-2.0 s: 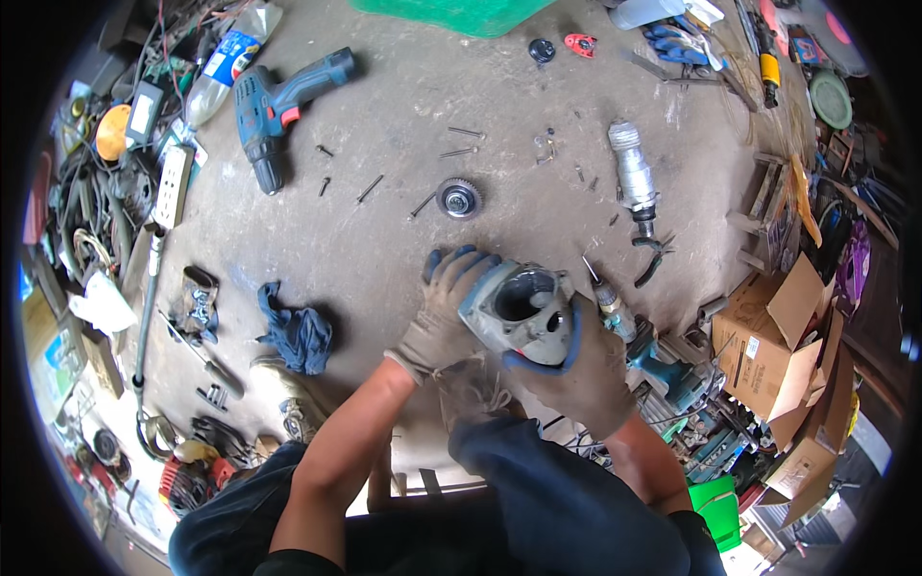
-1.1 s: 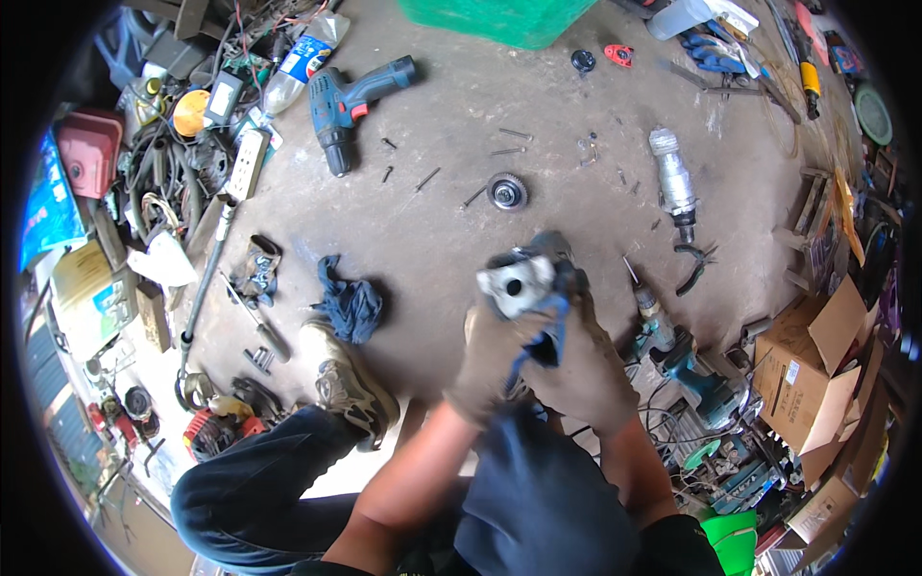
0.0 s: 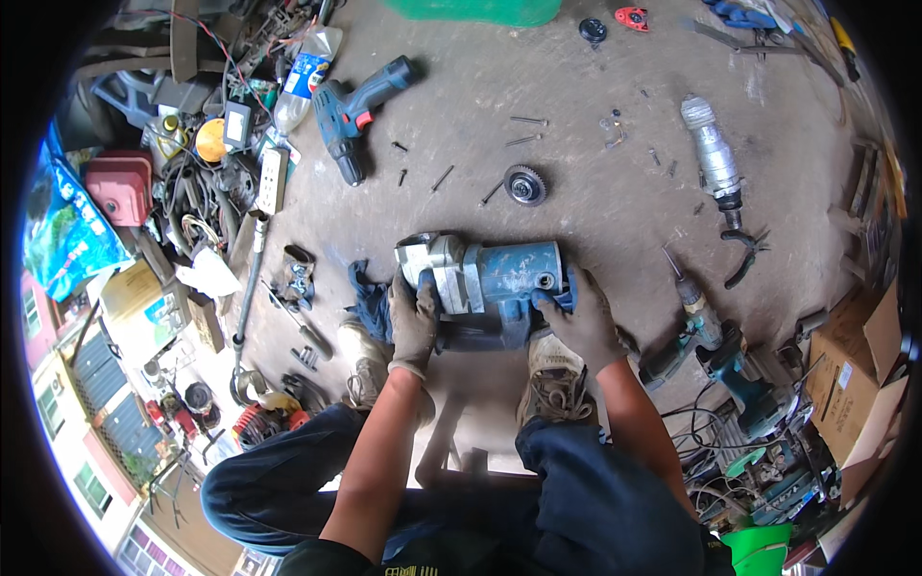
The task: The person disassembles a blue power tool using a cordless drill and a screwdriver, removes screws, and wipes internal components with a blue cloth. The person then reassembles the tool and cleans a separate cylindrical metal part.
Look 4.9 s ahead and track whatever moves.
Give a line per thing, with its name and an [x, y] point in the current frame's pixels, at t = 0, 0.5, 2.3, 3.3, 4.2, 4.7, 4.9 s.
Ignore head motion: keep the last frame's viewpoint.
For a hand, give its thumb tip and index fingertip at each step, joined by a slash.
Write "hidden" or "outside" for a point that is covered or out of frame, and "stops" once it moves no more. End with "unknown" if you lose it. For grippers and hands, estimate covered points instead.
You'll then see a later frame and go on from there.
teal cordless impact driver with long bit: [755, 400] [755, 400] [760, 375] [637, 322] [633, 309] stops
long bolt: [493, 192] hidden hidden hidden [505, 304] stops
left hand: [428, 283]/[404, 265] [486, 211]/[479, 189] [520, 322]/[535, 308] [512, 314]/[523, 308] [490, 326]/[482, 313] [483, 321]/[397, 286] [484, 320]/[400, 287]
right hand: [546, 296]/[564, 261] [587, 230]/[599, 204] [738, 396]/[746, 372] [632, 363]/[625, 336] [632, 346]/[621, 323] [629, 342]/[617, 320] [628, 343]/[613, 322]

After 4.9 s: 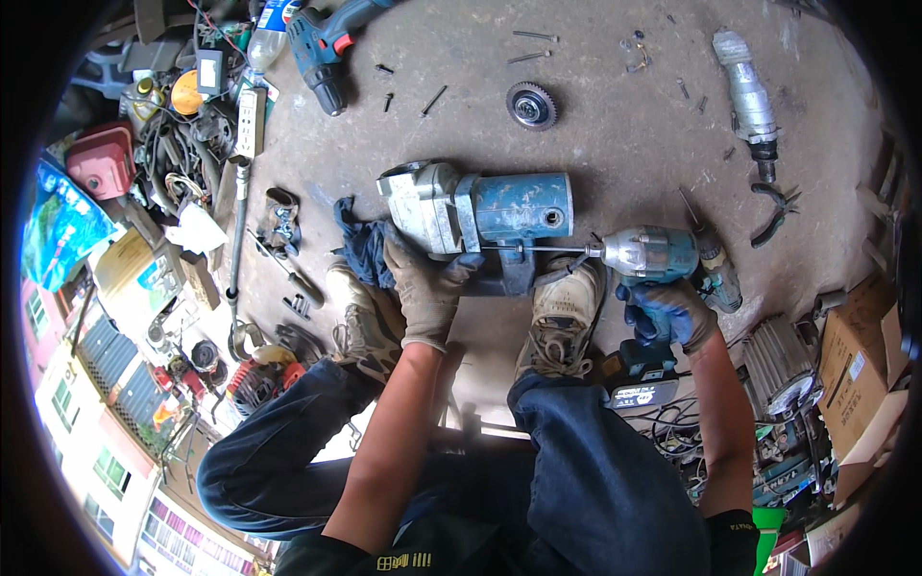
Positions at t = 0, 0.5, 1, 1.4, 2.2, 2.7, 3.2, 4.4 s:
teal cordless impact driver with long bit: [650, 253] [649, 245] [643, 246] [638, 245] [616, 243] [650, 241] [682, 257] [661, 264]
long bolt: [434, 101] [434, 101] [434, 101] [434, 101] [434, 101] [434, 101] hidden [483, 234]
left hand: [482, 262]/[387, 226] [478, 261]/[386, 223] [477, 261]/[386, 226] [480, 260]/[386, 225] [481, 259]/[388, 225] [472, 264]/[388, 223] [430, 102]/[422, 81] [465, 243]/[476, 232]
right hand: [644, 295]/[627, 270] [644, 293]/[626, 268] [636, 294]/[620, 269] [630, 291]/[614, 275] [608, 293]/[594, 256] [644, 290]/[622, 254] [656, 299]/[632, 281] [635, 321]/[630, 257]

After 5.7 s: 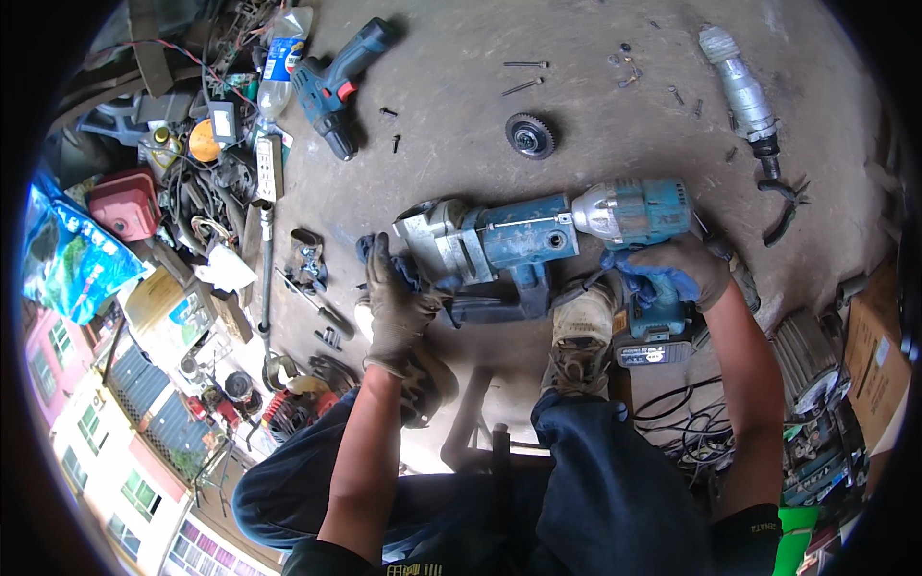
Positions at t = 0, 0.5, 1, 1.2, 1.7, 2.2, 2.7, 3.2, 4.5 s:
blue and silver rotary hammer body: [484, 243] [480, 242] [489, 241] [486, 241] [503, 274] [483, 259] [494, 249] stops
teal cordless impact driver with long bit: [634, 212] [619, 202] [644, 215] [669, 229] [722, 277] [711, 257] [717, 258] [706, 264] [655, 273]
left hand: [454, 283]/[379, 233] [472, 275]/[391, 228] [469, 287]/[409, 247] [500, 326]/[485, 289] [481, 359]/[482, 311] [451, 221]/[444, 179] [518, 89]/[513, 71] [548, 101]/[536, 81] [478, 282]/[495, 253]
right hand: [634, 262]/[612, 227] [619, 254]/[598, 227] [644, 262]/[617, 230] [669, 275]/[640, 240] [697, 313]/[670, 306] [688, 298]/[658, 286] [693, 303]/[661, 289] [676, 306]/[658, 287] [639, 331]/[627, 272]

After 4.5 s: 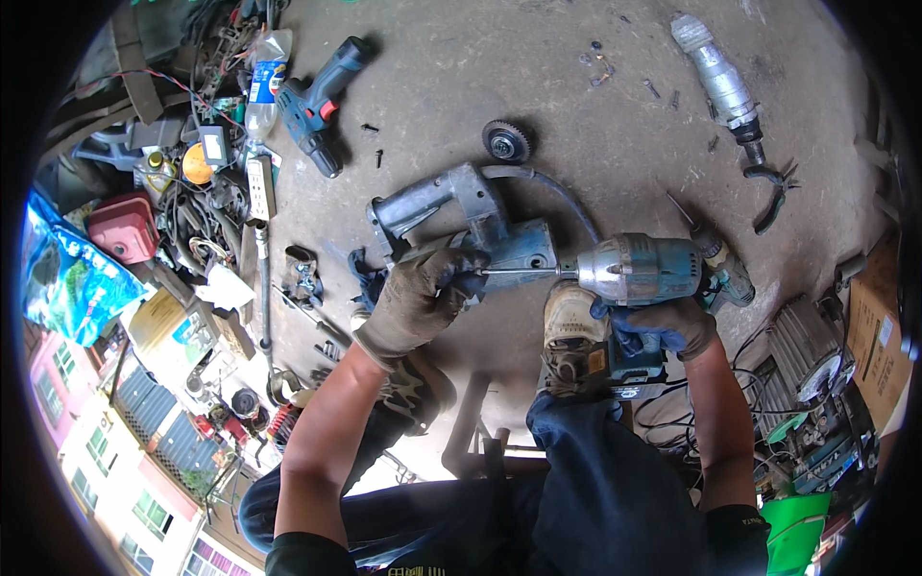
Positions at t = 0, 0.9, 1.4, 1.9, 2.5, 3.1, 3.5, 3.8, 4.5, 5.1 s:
teal cordless impact driver with long bit: [641, 269] [636, 270] [644, 265] [633, 237] [603, 224] [595, 221] [609, 230] [662, 242] [692, 268] [681, 282]
long bolt: hidden [486, 270] [489, 259] [475, 253] hidden hidden hidden hidden hidden hidden
left hand: [464, 289]/[478, 260] [473, 269]/[455, 225] [486, 265]/[456, 215] [478, 279]/[442, 224] [486, 282]/[445, 229] [485, 283]/[443, 229] [482, 283]/[450, 231] [473, 166]/[457, 134] [543, 124]/[536, 113] [482, 167]/[487, 131]
right hand: [628, 329]/[613, 271] [623, 327]/[608, 274] [630, 322]/[618, 268] [631, 293]/[608, 255] [602, 278]/[580, 246] [596, 271]/[574, 245] [612, 279]/[585, 243] [658, 291]/[630, 251] [668, 306]/[647, 297] [668, 335]/[649, 287]

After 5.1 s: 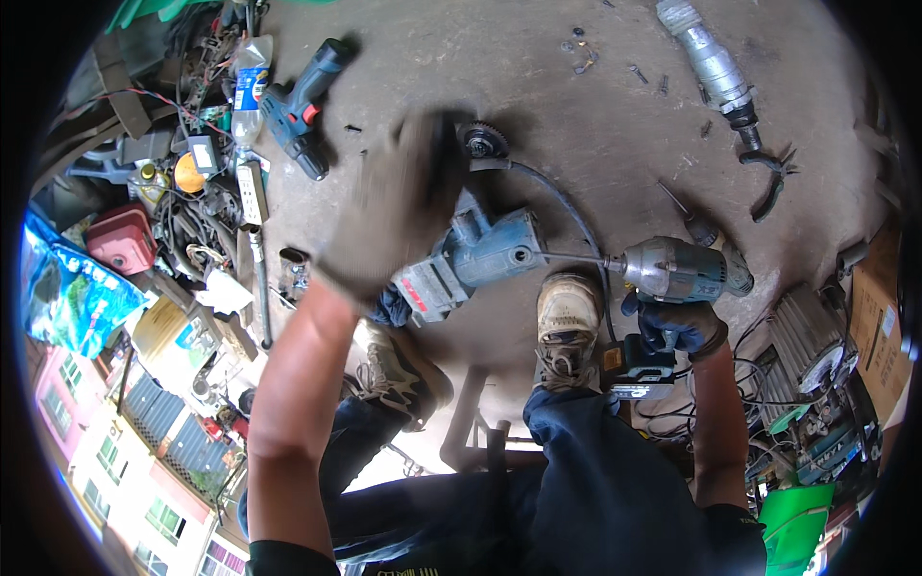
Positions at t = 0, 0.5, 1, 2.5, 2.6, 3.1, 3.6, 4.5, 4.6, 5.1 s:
teal cordless impact driver with long bit: [674, 271] [630, 293] [627, 294] [631, 281] [628, 270] [598, 272] [595, 276] [742, 288] [757, 287] [770, 292]
long bolt: hidden [474, 316] [463, 321] [485, 295] [484, 291] hidden hidden hidden hidden hidden
left hand: [456, 164]/[458, 126] [465, 330]/[472, 297] [469, 325]/[471, 299] [495, 307]/[429, 250] [484, 311]/[421, 249] [484, 313]/[416, 241] [485, 311]/[416, 241] [479, 313]/[410, 246] [478, 313]/[410, 247] [374, 215]/[349, 186]
right hand: [662, 327]/[641, 277] [625, 345]/[600, 302] [622, 346]/[597, 304] [627, 330]/[612, 291] [627, 320]/[609, 285] [598, 321]/[582, 286] [591, 323]/[579, 289] [712, 325]/[694, 290] [727, 321]/[709, 292] [765, 291]/[748, 292]

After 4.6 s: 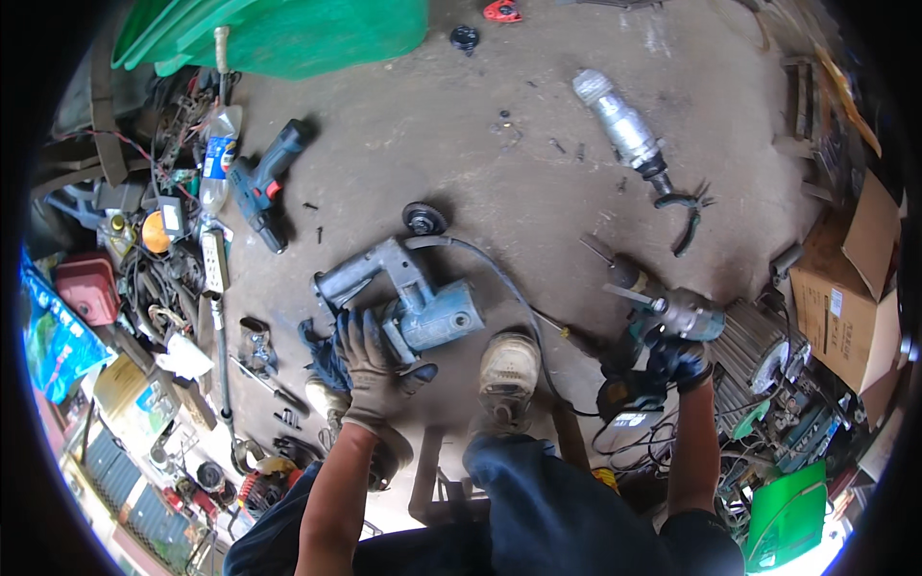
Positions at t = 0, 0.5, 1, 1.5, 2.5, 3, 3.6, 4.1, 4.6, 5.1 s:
teal cordless impact driver with long bit: [689, 317] [708, 320] [706, 309] stops
small carbon brush with spring: [501, 125] [501, 125] [501, 125] [501, 125] [497, 268] hidden hidden [449, 330] stops
left hand: [431, 373]/[367, 314] [335, 284]/[313, 256] [321, 234]/[317, 221] [321, 230]/[311, 224] [489, 264]/[494, 234] [377, 345]/[385, 329] [394, 315]/[401, 302] stops
right hand: [664, 352]/[645, 331] [703, 320]/[687, 325] [663, 298]/[667, 281] [501, 151]/[525, 128] [524, 269]/[512, 236] [503, 309]/[489, 288] [493, 329]/[481, 308] [490, 331]/[487, 302] stops

